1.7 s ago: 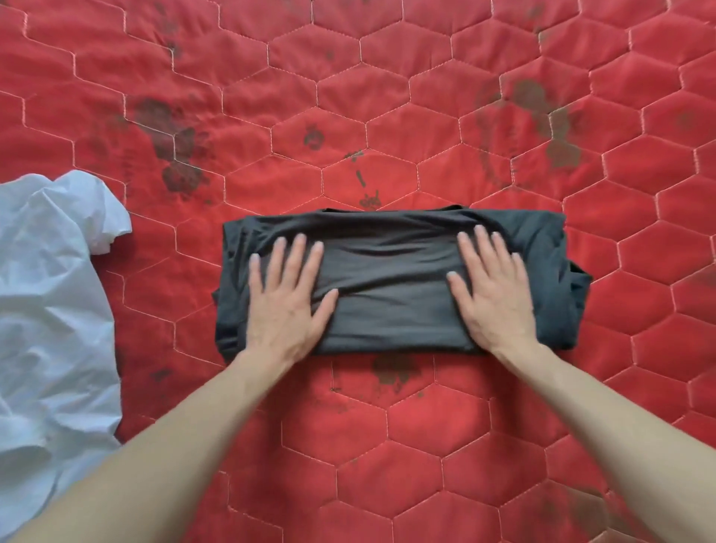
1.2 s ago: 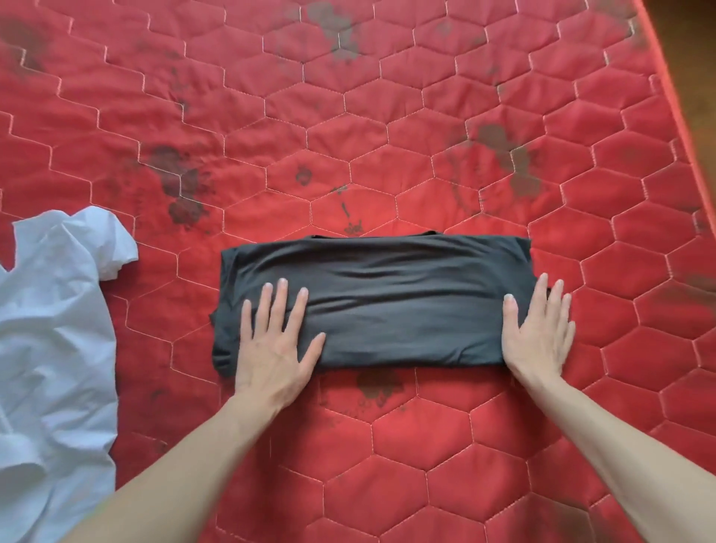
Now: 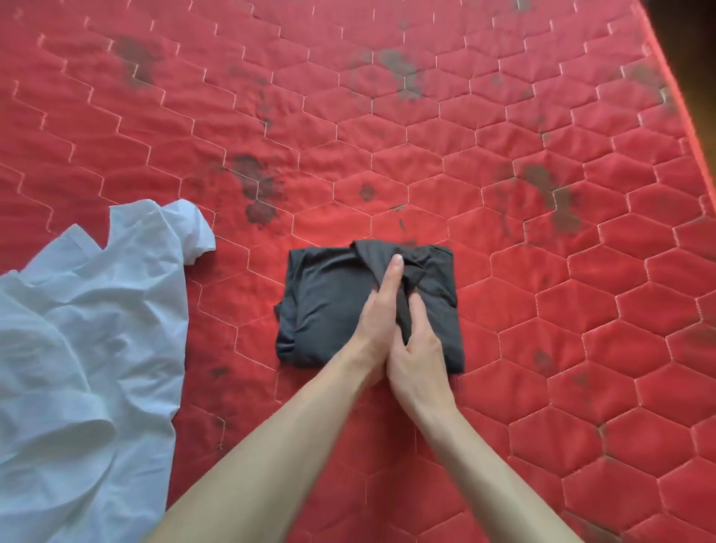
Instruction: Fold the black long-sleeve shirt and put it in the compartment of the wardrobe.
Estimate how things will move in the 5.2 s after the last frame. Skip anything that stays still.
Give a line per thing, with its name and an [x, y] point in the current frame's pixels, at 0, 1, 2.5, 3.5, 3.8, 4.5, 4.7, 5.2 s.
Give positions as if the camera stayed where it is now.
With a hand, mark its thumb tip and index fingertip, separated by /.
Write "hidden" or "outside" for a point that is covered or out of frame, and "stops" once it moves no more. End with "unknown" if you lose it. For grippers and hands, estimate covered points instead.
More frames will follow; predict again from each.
black long-sleeve shirt: [367, 305] [356, 305] [353, 368] hidden hidden hidden hidden hidden
left hand: [404, 257]/[426, 283] [353, 327]/[349, 292] [247, 314]/[266, 305] unknown
right hand: [390, 323]/[404, 289] [368, 309]/[381, 276] [447, 330]/[427, 313] unknown

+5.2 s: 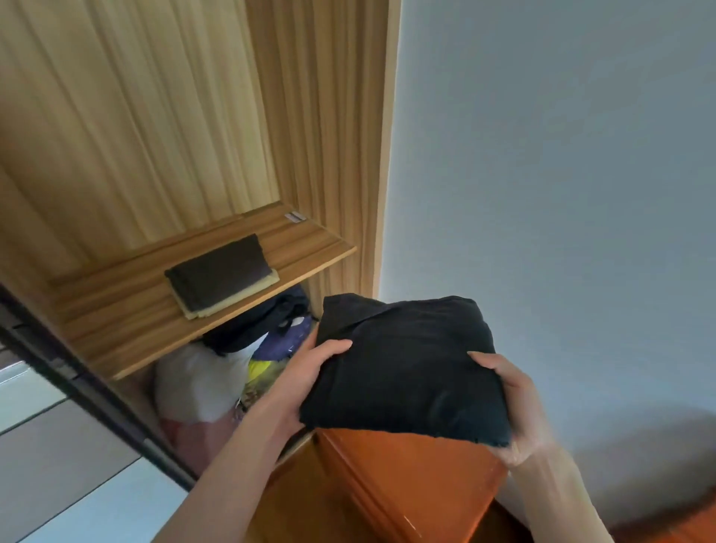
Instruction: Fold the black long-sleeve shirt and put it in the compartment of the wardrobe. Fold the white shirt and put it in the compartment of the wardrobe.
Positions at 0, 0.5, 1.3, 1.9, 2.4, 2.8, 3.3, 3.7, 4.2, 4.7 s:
black long-sleeve shirt: [406, 369] [294, 321] [221, 259] [225, 269] [227, 268] [223, 270] [215, 277] [215, 277] [215, 277] hidden
left hand: [355, 344]/[351, 320] [246, 298]/[241, 283] [182, 259]/[168, 248] [188, 263]/[175, 251] [183, 265]/[163, 261] [208, 265]/[196, 258] [189, 268]/[174, 260] [109, 331]/[80, 321] outside unknown
right hand: [459, 357]/[438, 358] [323, 294]/[331, 304] [242, 234]/[244, 221] [248, 246]/[244, 233] [252, 235]/[252, 228] [233, 252]/[233, 241] [221, 255]/[222, 241] [153, 294]/[149, 277] outside unknown

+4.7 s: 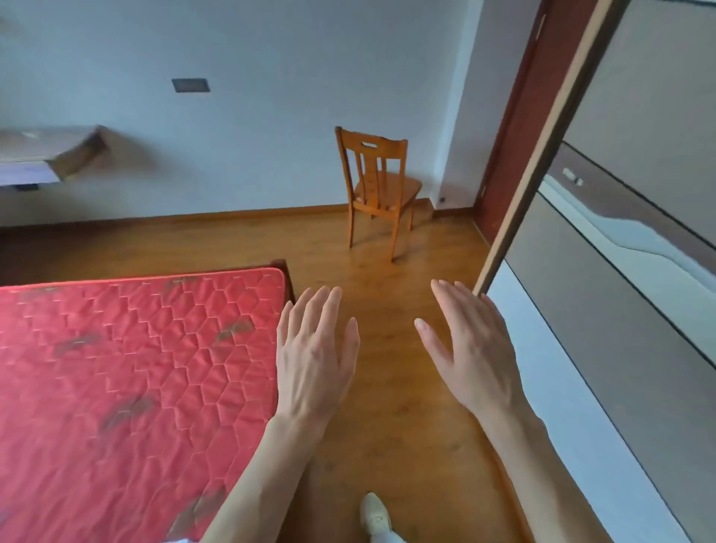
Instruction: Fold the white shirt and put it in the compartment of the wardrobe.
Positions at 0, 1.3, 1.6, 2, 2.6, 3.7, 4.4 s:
left hand: [348, 318]/[334, 290] outside outside outside outside outside outside
right hand: [419, 322]/[434, 284] outside outside outside outside outside outside

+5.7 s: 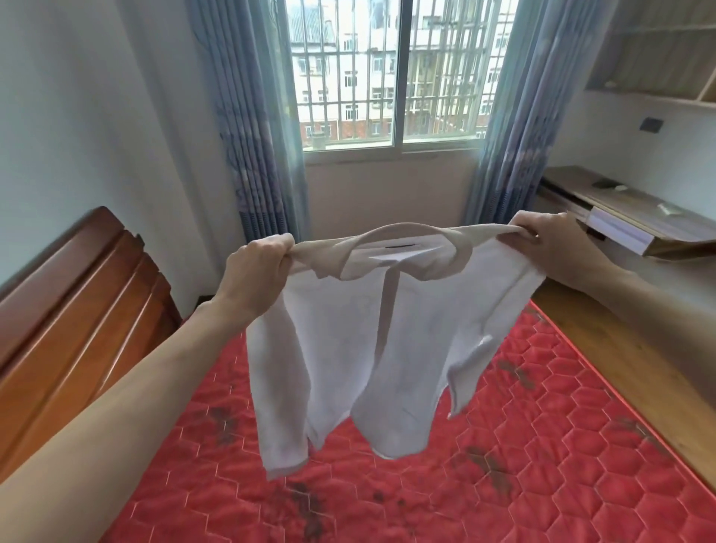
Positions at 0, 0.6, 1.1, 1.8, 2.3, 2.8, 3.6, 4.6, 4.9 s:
white button-up shirt: [380, 330] [441, 341] [479, 255] [485, 436] [454, 508] [413, 485] [407, 470] [415, 485] [422, 488]
left hand: [278, 255]/[276, 263] [334, 257]/[321, 273] [335, 160]/[331, 178] [375, 408]/[356, 429] [353, 427]/[342, 448] [344, 432]/[341, 443] [360, 420]/[356, 410] [434, 458]/[425, 445] [471, 454]/[458, 435]
right hand: [504, 235]/[513, 243] [552, 243]/[556, 255] [571, 139]/[585, 153] [555, 383]/[578, 398] [503, 403]/[522, 413] [455, 413]/[465, 416] [437, 403]/[439, 391] [500, 459]/[505, 442] [518, 468]/[527, 474]

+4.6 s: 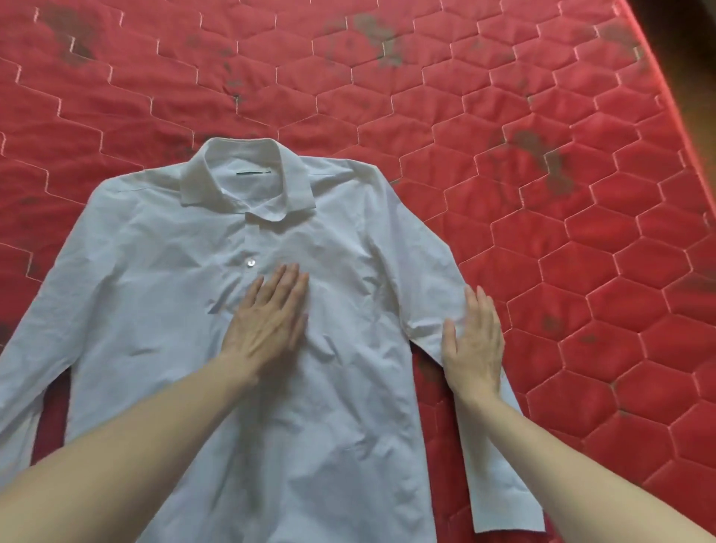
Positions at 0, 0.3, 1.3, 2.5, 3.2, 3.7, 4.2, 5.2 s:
white button-up shirt: [246, 358] [258, 366] [282, 294] [296, 317] [253, 366] [253, 366] [253, 366] [258, 417]
left hand: [304, 311]/[302, 279] [393, 306]/[379, 268] [427, 247]/[419, 210] [413, 243]/[398, 217] [415, 362]/[399, 322] [275, 499]/[288, 447] outside/[98, 502] outside
right hand: [451, 321]/[471, 292] [480, 342]/[495, 358] [577, 308]/[595, 294] [643, 281]/[647, 272] [401, 304]/[396, 268] [348, 374]/[357, 333] [371, 499]/[409, 462] [307, 503]/[320, 452]

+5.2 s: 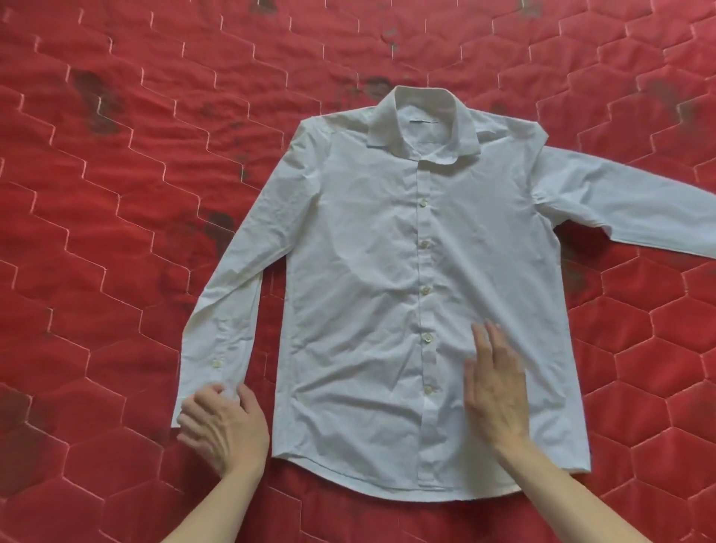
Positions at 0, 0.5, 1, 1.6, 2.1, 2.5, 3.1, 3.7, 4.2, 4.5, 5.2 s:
white button-up shirt: [425, 302] [409, 280] [355, 235] [364, 259] [313, 241] [376, 245] [415, 279] [412, 281] [410, 288] [412, 260] [410, 259]
left hand: [239, 388]/[221, 396] [167, 333]/[156, 337] [25, 298]/[40, 284] [46, 264]/[31, 287] [16, 250]/[21, 271] [156, 166]/[159, 196] [289, 156]/[289, 146] [311, 160]/[293, 174] [281, 143]/[274, 153] [252, 147]/[251, 161] [266, 221]/[267, 236]
right hand: [475, 361]/[481, 329] [298, 246]/[305, 219] [275, 211]/[296, 180] [263, 184]/[281, 152] [229, 175]/[244, 135] [108, 180]/[159, 162] [491, 143]/[485, 158] [516, 178]/[523, 194] [381, 192]/[374, 183] [290, 211]/[283, 201] [268, 146]/[277, 150]

